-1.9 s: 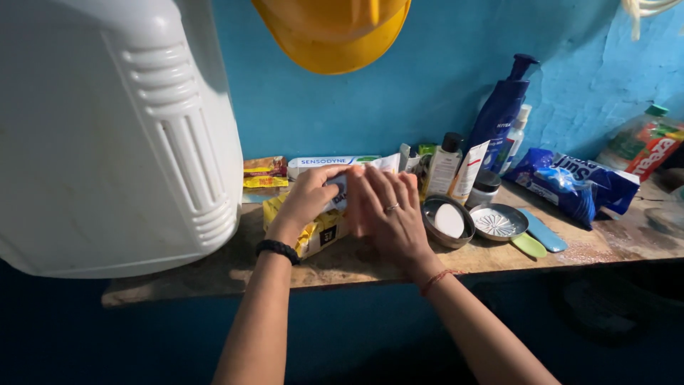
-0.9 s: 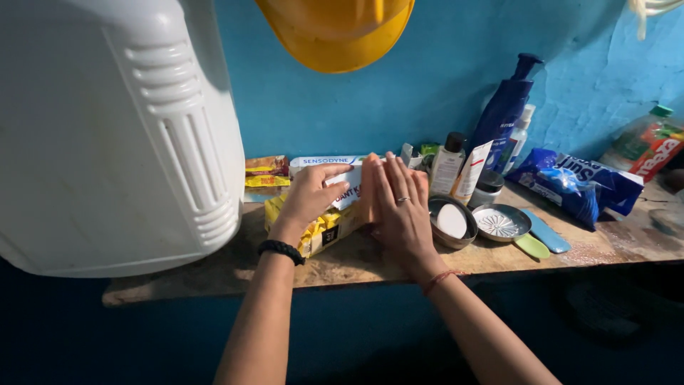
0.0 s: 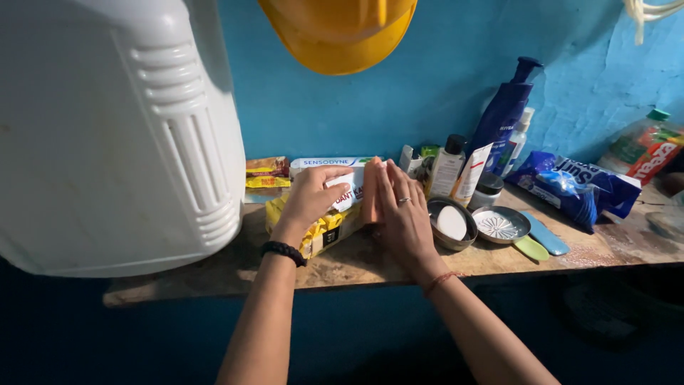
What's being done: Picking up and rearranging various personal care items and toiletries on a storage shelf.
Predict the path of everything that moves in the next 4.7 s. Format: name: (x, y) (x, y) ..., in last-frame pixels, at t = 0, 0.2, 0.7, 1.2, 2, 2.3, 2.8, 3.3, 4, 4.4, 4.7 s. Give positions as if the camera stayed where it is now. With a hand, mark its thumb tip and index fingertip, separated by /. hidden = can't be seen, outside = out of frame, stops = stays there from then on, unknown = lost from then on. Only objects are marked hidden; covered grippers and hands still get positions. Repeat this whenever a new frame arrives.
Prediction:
white Dant Kanti toothpaste tube: (353, 189) (346, 192) (350, 190) (353, 189) (363, 194) (370, 190) (357, 187) (351, 194) (356, 199) stops
orange sponge: (371, 191) (360, 202) (364, 197) (371, 190) (383, 196) (387, 201) (394, 193) (378, 200) (375, 204) (378, 203) (379, 198)
left hand: (346, 186)/(349, 168) (341, 186)/(351, 166) (346, 185)/(351, 166) (347, 185)/(352, 168) (361, 207)/(368, 183) (356, 210)/(366, 180) (347, 180)/(347, 172) (344, 181)/(348, 192) (348, 187)/(354, 197) stops
right hand: (387, 210)/(383, 162) (371, 219)/(368, 171) (374, 216)/(371, 169) (375, 211)/(378, 167) (394, 195)/(392, 172) (396, 203)/(399, 180) (383, 201)/(379, 168) (370, 211)/(375, 169) (380, 210)/(379, 170) (377, 221)/(386, 184) (380, 224)/(388, 165)

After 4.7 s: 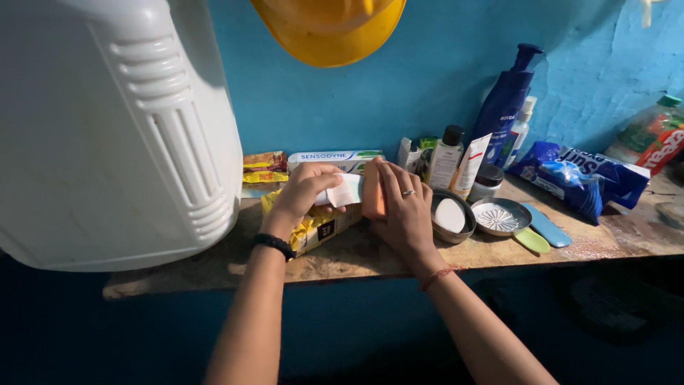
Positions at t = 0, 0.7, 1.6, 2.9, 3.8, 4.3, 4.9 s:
white Dant Kanti toothpaste tube: (354, 189) (345, 188) (354, 183) (355, 189) (347, 162) (338, 162) (346, 149)
orange sponge: (373, 191) (364, 194) (377, 178) (385, 192) (386, 167) (386, 144) (396, 156)
left hand: (339, 178)/(348, 185) (347, 204)/(350, 195) (341, 195)/(358, 167) (352, 205)/(362, 183) (324, 161)/(335, 152) (318, 162)/(333, 149) (332, 139)/(341, 132)
right hand: (375, 218)/(381, 157) (372, 205)/(373, 164) (394, 195)/(389, 150) (395, 191)/(394, 170) (392, 177)/(403, 139) (381, 169)/(384, 112) (397, 153)/(398, 136)

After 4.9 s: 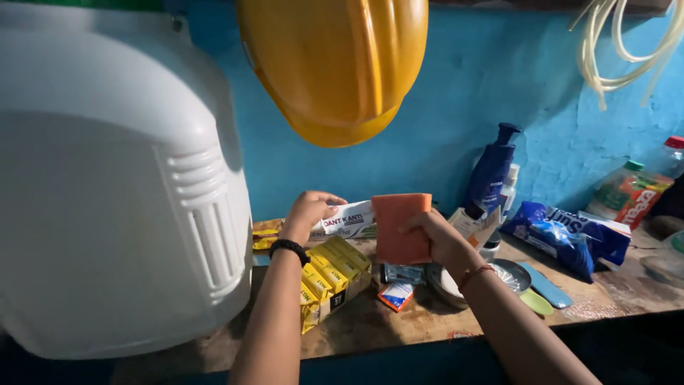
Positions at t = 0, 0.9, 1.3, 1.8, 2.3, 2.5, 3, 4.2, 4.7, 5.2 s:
white Dant Kanti toothpaste tube: (352, 219) (341, 217) (342, 217) (336, 213) (338, 214) (338, 215) (337, 222) (336, 212) (327, 224) (302, 273)
orange sponge: (401, 227) (391, 230) (388, 231) (385, 228) (385, 229) (388, 230) (386, 232) (384, 225) (361, 211) (321, 278)
yellow soap multipack: (331, 280) (331, 280) (331, 280) (331, 280) (331, 280) (331, 280) (331, 280) (331, 280) (331, 280) (333, 309)
left hand: (338, 210)/(346, 203) (322, 225)/(330, 221) (319, 223)/(327, 212) (313, 219)/(320, 204) (315, 220)/(321, 208) (318, 223)/(321, 210) (313, 218)/(310, 200) (328, 217)/(302, 200) (308, 204)/(311, 196) (311, 291)/(297, 257)
right hand: (402, 225)/(400, 207) (392, 224)/(392, 216) (389, 227)/(389, 219) (387, 224)/(384, 219) (388, 228)/(389, 215) (390, 227)/(392, 215) (389, 229)/(393, 220) (387, 223)/(386, 213) (369, 230)/(361, 199) (326, 304)/(308, 253)

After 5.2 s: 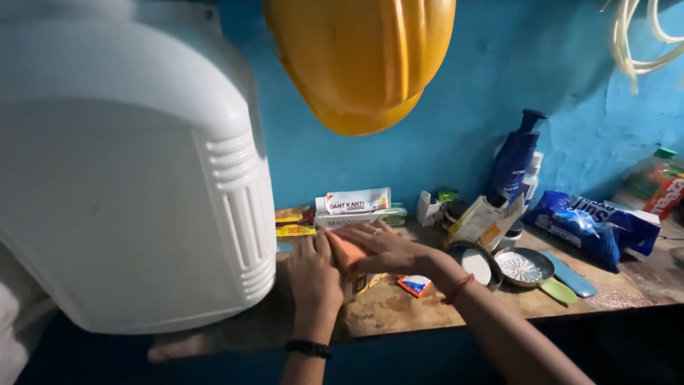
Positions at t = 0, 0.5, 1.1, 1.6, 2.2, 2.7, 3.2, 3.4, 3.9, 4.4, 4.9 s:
orange sponge: (345, 250) (334, 247) (327, 258) (386, 223) (380, 225) (372, 203) (357, 214) (345, 231) (389, 219) (387, 214) (411, 221)
yellow soap multipack: (358, 278) (342, 283) (332, 289) (361, 254) (352, 235) (351, 241) (368, 259) (332, 245) (346, 241) (368, 251) (378, 249)
left hand: (335, 263)/(322, 231) (318, 265)/(312, 235) (302, 240)/(311, 231) (347, 277)/(341, 246) (355, 200)/(366, 203) (323, 207)/(350, 195) (338, 221)/(364, 213) (310, 221)/(345, 205) (304, 226)/(340, 209) (356, 218)/(356, 214) (362, 239)/(367, 228)
right hand: (349, 275)/(332, 227) (330, 267)/(334, 236) (327, 288)/(325, 243) (386, 238)/(388, 210) (389, 216)/(388, 189) (380, 232)/(367, 207) (362, 220)/(364, 188) (353, 260)/(347, 212) (381, 253)/(395, 204) (380, 216)/(382, 192) (406, 229)/(385, 229)

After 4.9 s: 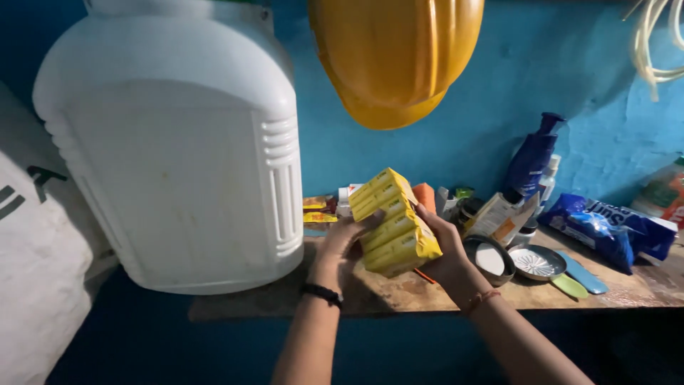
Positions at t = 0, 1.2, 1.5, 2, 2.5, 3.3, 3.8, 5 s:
orange sponge: (424, 200) (371, 222) (399, 207) (380, 221) (360, 214) (355, 204) (320, 199) (463, 221)
yellow soap multipack: (393, 222) (369, 248) (376, 242) (354, 256) (326, 238) (322, 225) (309, 251) (324, 227)
left hand: (379, 212)/(384, 206) (336, 214)/(363, 220) (340, 216)/(360, 221) (340, 235)/(328, 234) (351, 241)/(343, 236) (339, 226)/(326, 212) (319, 211)/(315, 197) (440, 212)/(442, 205)
right hand: (420, 207)/(400, 207) (379, 251)/(362, 217) (383, 215)/(398, 184) (365, 239)/(367, 221) (348, 229)/(349, 210) (340, 213)/(346, 203) (320, 218)/(322, 199) (460, 235)/(477, 203)

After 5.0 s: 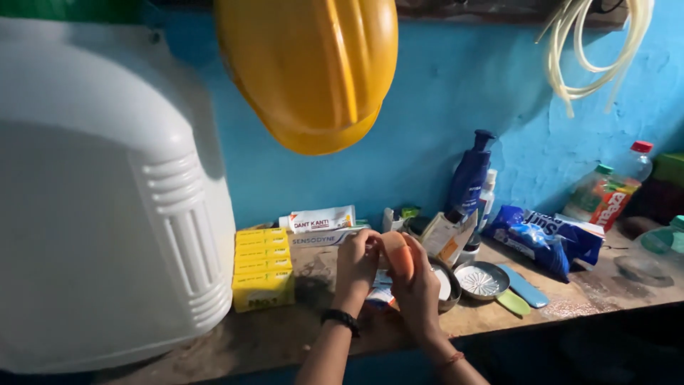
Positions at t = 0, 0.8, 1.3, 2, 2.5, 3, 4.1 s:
orange sponge: (397, 255) (431, 246) (424, 246) (345, 251) (351, 265) (361, 277) (379, 249)
small clear bottle with black cap: (439, 232) (440, 224) (367, 218) (334, 238) (338, 240) (326, 244) (365, 289)
left hand: (376, 245)/(378, 237) (431, 229)/(429, 210) (372, 213)/(360, 205) (315, 239)/(331, 228) (338, 258)/(337, 239) (341, 254)/(334, 234) (363, 265)/(371, 248)
right hand: (395, 269)/(408, 235) (417, 261)/(448, 233) (412, 263)/(439, 233) (350, 272)/(354, 229) (353, 303)/(356, 244) (356, 289)/(366, 248) (371, 271)/(387, 238)

